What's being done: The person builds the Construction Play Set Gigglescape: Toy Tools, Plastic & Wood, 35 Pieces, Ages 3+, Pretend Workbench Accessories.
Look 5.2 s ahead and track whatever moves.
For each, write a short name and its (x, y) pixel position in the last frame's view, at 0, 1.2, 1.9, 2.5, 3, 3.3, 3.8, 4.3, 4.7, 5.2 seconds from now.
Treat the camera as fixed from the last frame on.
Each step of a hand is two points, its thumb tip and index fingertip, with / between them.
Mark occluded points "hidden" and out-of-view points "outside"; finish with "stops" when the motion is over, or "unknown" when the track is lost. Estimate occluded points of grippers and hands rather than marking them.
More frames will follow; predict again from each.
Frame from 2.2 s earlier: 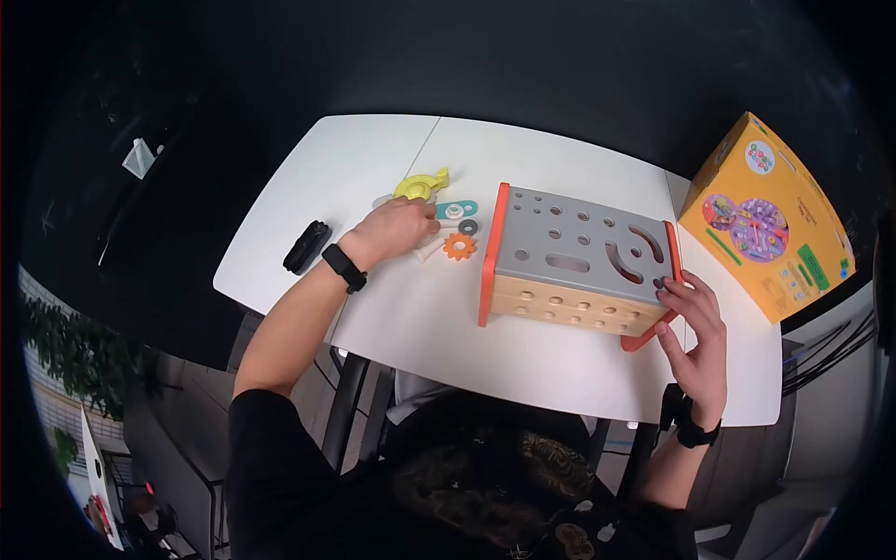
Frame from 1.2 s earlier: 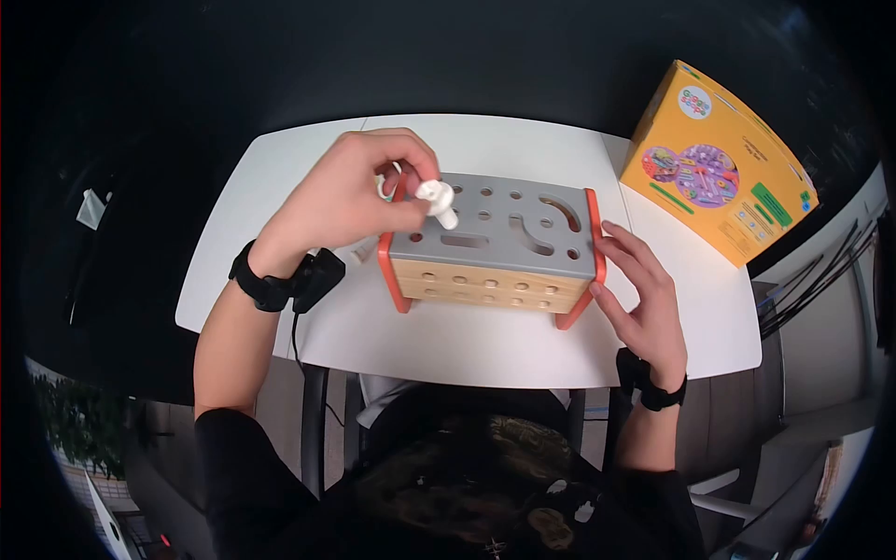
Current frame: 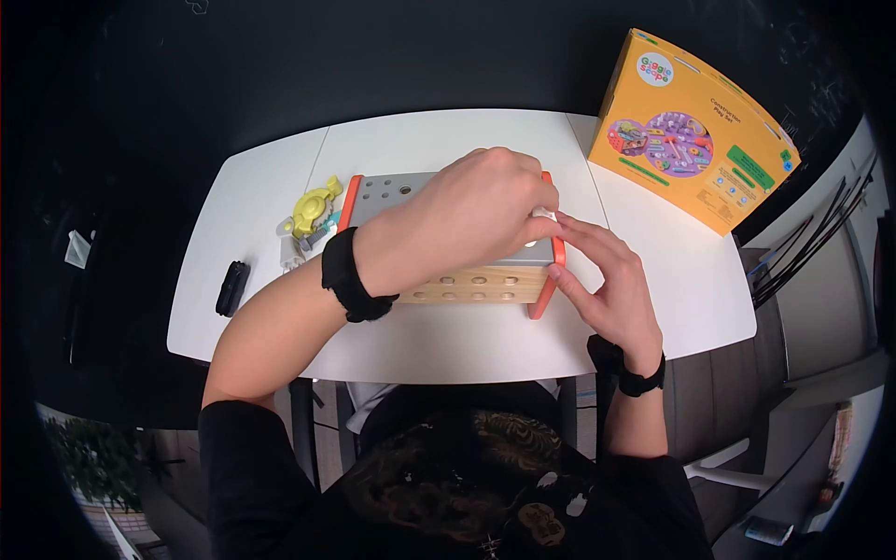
wooden toy toolbox with orange ends: (455, 249) (455, 249) (455, 249) (455, 249) (455, 249) (455, 249) (446, 246) (441, 235) (441, 225) (441, 222)
white toy bolt: (540, 221) (531, 216) (530, 225) (528, 238) (527, 237) (524, 234) (531, 233) (520, 207) stops
left hand: (543, 227)/(541, 207) (532, 213)/(553, 204) (534, 224)/(532, 209) (528, 219)/(531, 213) (534, 218)/(527, 211) (523, 230)/(532, 225) (527, 230)/(536, 218) (523, 200)/(520, 191) (522, 192)/(538, 185) (539, 189)/(540, 180)
right hand: (554, 265)/(557, 226) (551, 264)/(555, 225) (551, 265)/(553, 227) (551, 264)/(553, 228) (553, 254)/(556, 228) (555, 239)/(556, 224) (555, 236)/(553, 219) (537, 256)/(544, 195) (533, 248)/(540, 189) (535, 243)/(543, 189)

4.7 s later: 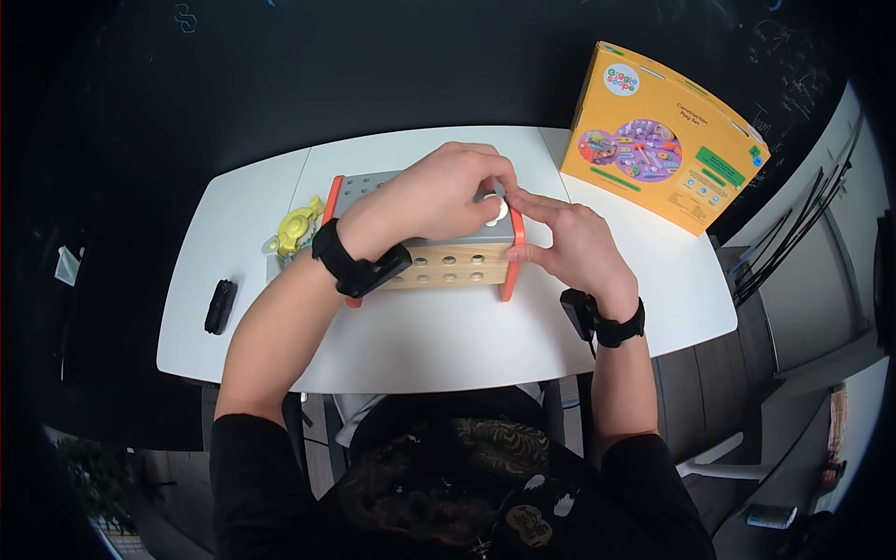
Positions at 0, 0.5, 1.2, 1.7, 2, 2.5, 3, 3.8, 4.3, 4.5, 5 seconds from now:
left hand: (496, 201)/(511, 194) (511, 197)/(512, 189) (504, 197)/(502, 195) (486, 218)/(506, 219) (493, 208)/(485, 201) (502, 201)/(505, 202) (486, 213)/(502, 215) (492, 207)/(507, 208) (484, 220)/(504, 216) (473, 224)/(497, 220) (473, 230)/(492, 216)

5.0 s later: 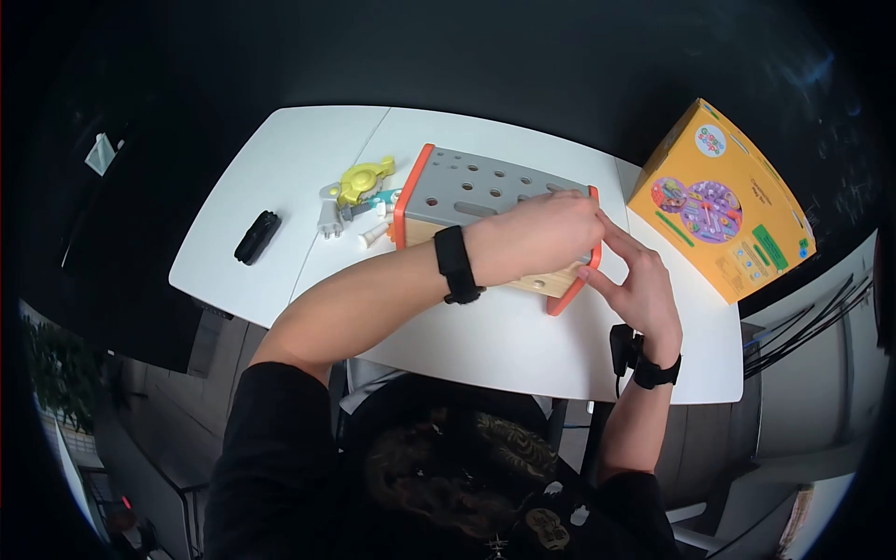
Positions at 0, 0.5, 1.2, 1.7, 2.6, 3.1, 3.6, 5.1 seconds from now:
wooden toy toolbox with orange ends: (497, 228) (497, 228) (497, 228) (497, 228) (497, 228) (540, 239) (549, 236) (543, 259)
white toy bolt: (586, 243) (592, 243) (592, 243) (592, 243) (592, 243) (611, 248) (625, 244) (580, 218)
gray toy bolt: hidden hidden (365, 217) (407, 169) (538, 271) (561, 280) (579, 278) (557, 207)
left hand: (559, 239)/(578, 231) (490, 162)/(491, 157) (343, 213)/(350, 210) (400, 188)/(392, 175) (531, 285)/(513, 276) (484, 290)/(491, 255) (454, 255)/(500, 249) (457, 219)/(469, 204)
right hand: (581, 268)/(593, 220) (591, 274)/(606, 220) (598, 279)/(615, 224) (599, 275)/(616, 228) (600, 276)/(616, 230) (621, 277)/(631, 227) (609, 303)/(610, 282) (631, 255)/(630, 227)

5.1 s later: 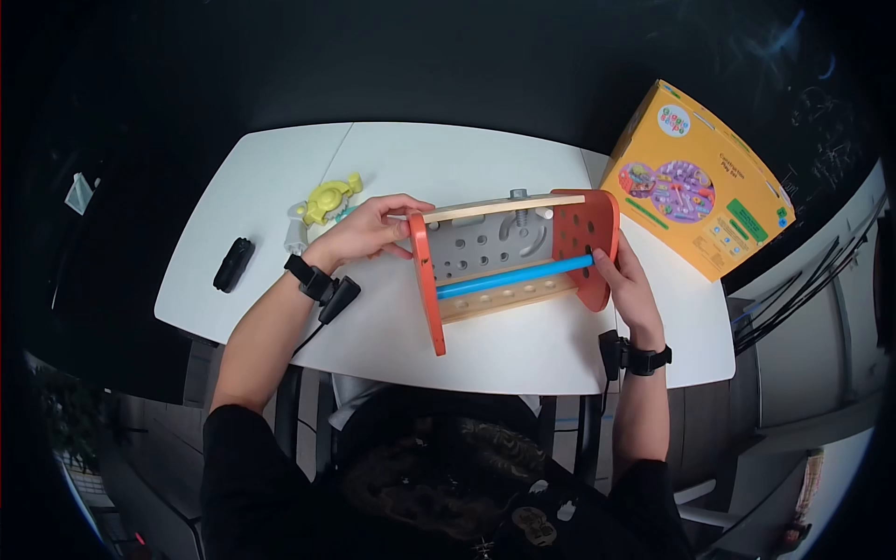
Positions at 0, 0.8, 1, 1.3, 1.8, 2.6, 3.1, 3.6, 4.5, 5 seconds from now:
white toy bolt: (543, 213) (506, 223) stops
gray toy bolt: (519, 204) (493, 235) stops
gray toy nut: (381, 225) (381, 225) (381, 225) (385, 224) (441, 201) (551, 219) (525, 227) (505, 234) (497, 236) (497, 238)
left hand: (419, 228)/(431, 211) (403, 279)/(403, 273) (386, 230)/(387, 217) (379, 232)/(382, 218) (435, 206)/(439, 191) (459, 214)/(456, 212) (461, 228)/(467, 223) (457, 228)/(469, 220) (460, 225)/(471, 219) (465, 226)/(473, 222)
right hand: (597, 244)/(594, 216) (563, 174)/(555, 166) (558, 171)/(551, 163) (558, 177)/(553, 162) (508, 216)/(505, 182) (551, 222)/(561, 214) (519, 240)/(531, 231) (511, 234)/(507, 231) (499, 224)/(505, 228) (498, 236)/(504, 230)

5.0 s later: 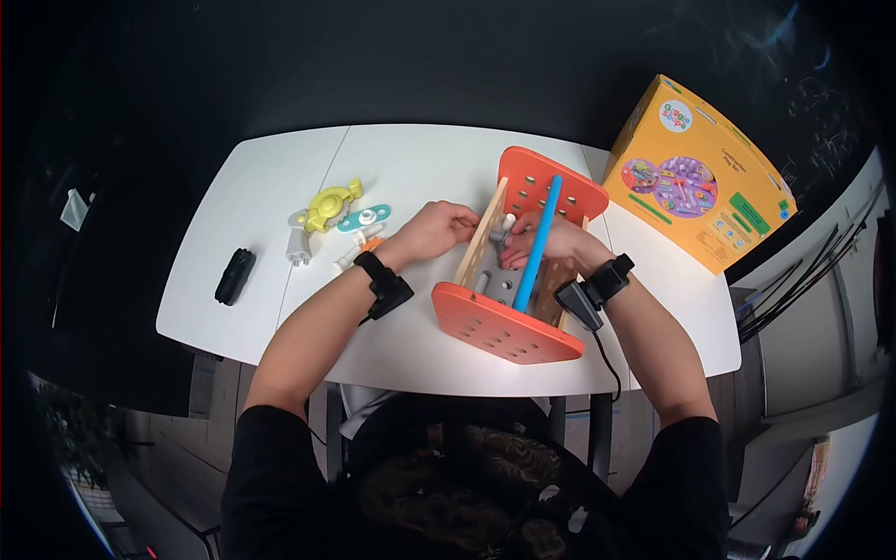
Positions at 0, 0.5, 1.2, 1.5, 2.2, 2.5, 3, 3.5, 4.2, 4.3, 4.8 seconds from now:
left hand: (471, 228)/(479, 224) (473, 228)/(480, 223) (495, 211)/(475, 234) stops
right hand: (506, 238)/(510, 232) (502, 218)/(510, 233) (499, 218)/(508, 235) (503, 222)/(506, 244) (503, 217)/(507, 237) (505, 245)/(512, 231) (507, 230)/(509, 239) stops

